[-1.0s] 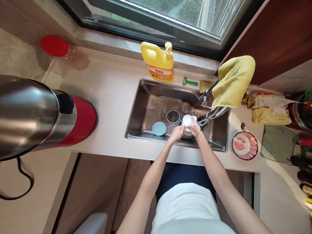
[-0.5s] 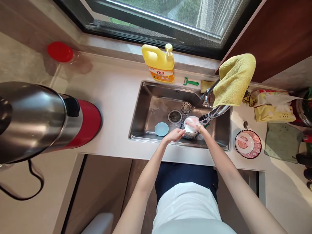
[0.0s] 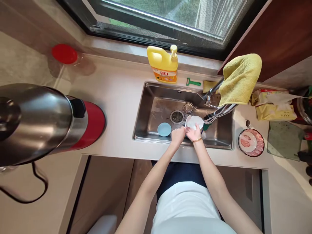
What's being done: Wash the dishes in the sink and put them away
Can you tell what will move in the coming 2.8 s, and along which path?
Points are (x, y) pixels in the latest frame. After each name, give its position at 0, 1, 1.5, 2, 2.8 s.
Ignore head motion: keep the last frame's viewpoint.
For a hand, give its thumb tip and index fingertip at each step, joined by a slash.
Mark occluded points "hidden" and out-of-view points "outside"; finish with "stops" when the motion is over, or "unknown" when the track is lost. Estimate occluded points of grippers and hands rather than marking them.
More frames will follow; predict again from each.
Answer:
white plastic rice paddle: (187, 131) (176, 72) (180, 108) (190, 131) (184, 130)
left hand: (185, 129)/(183, 131) (174, 50)/(174, 53) (179, 90)/(181, 90) (189, 119)/(192, 119) (185, 116)/(183, 123)

